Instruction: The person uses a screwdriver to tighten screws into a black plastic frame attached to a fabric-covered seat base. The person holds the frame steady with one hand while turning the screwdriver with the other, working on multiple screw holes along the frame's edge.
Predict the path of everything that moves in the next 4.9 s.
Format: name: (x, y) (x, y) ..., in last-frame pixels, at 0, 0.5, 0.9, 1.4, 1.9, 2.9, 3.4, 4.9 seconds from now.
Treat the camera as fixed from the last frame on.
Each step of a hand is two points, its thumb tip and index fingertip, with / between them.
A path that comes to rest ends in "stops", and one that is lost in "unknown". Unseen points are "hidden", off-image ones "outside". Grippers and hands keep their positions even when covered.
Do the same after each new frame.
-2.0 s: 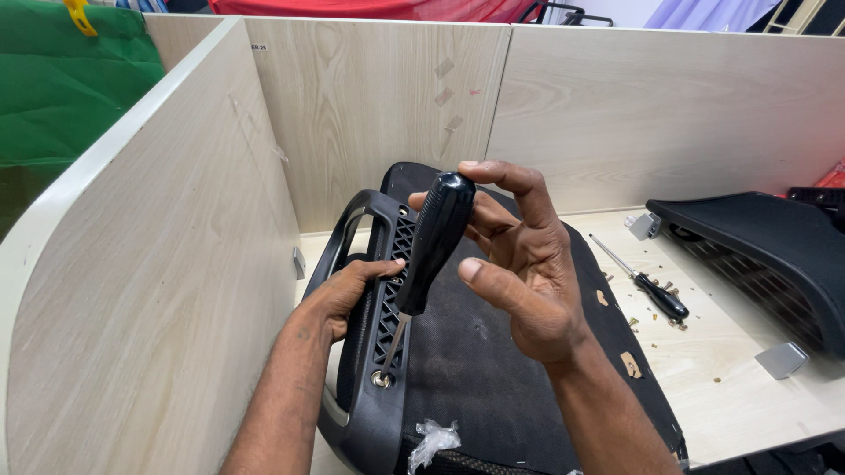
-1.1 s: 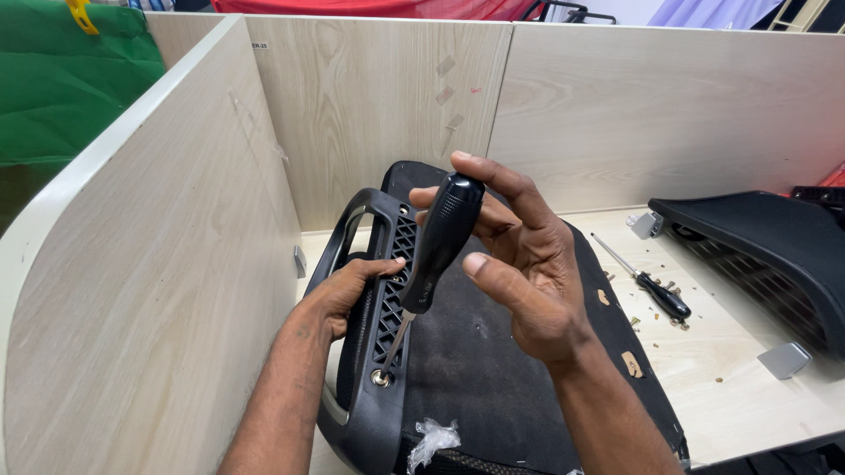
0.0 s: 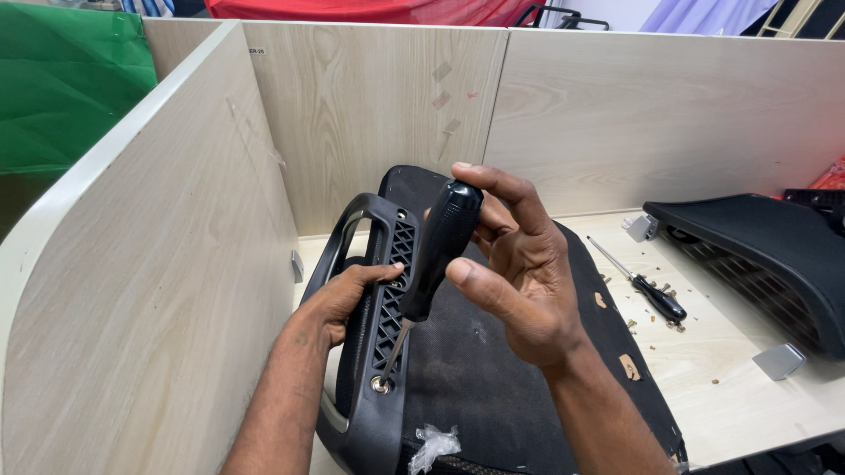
right hand: (459, 279)/(463, 184) (455, 269)/(460, 170) (476, 285)/(467, 178) (444, 279)/(463, 181) (443, 272)/(462, 197) (469, 293)/(475, 216) (451, 274)/(466, 208) (474, 276)/(459, 176)

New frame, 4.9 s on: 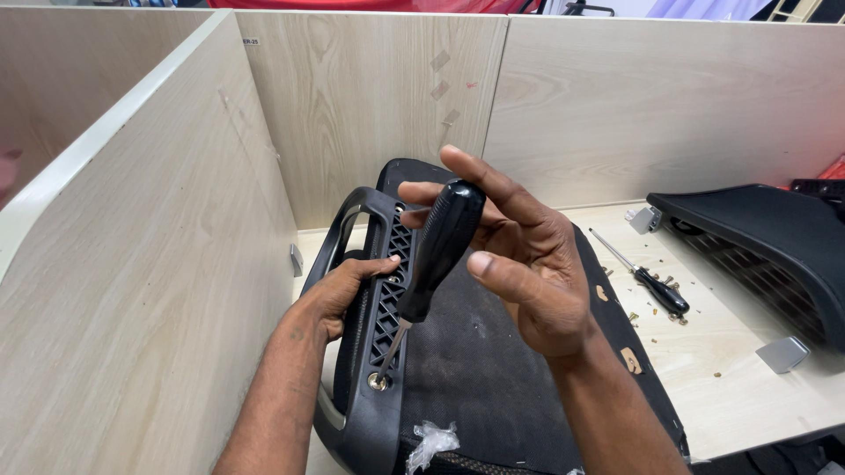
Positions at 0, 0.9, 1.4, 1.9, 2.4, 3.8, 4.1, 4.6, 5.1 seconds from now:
black-handled screwdriver: (428, 272) (424, 277) (416, 273) (416, 275) (414, 274) (418, 272) (423, 267) (398, 281) (429, 281)
right hand: (470, 270)/(455, 167) (431, 283)/(448, 190) (438, 282)/(437, 180) (447, 283)/(446, 200) (426, 279)/(432, 183) (402, 278)/(431, 199) (431, 262)/(436, 179) (388, 284)/(403, 211) (414, 247)/(456, 219)

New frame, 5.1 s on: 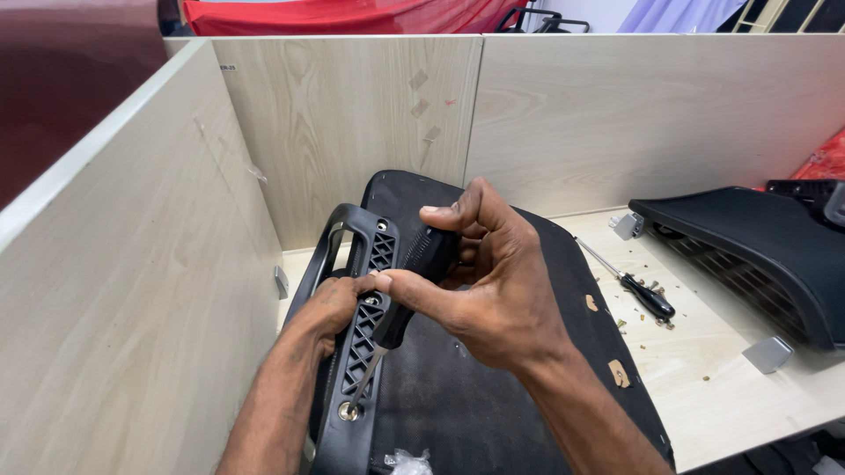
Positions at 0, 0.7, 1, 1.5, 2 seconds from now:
black-handled screwdriver: (407, 305) (485, 240) (498, 266) (481, 316) (483, 328)
left hand: (378, 284)/(379, 302) (378, 275)/(384, 302) (375, 273)/(382, 301) (373, 276)/(376, 303) (398, 243)/(326, 235)
right hand: (390, 271)/(433, 240) (505, 178)/(514, 152) (507, 208)/(524, 195) (480, 257)/(497, 254) (480, 270)/(492, 271)

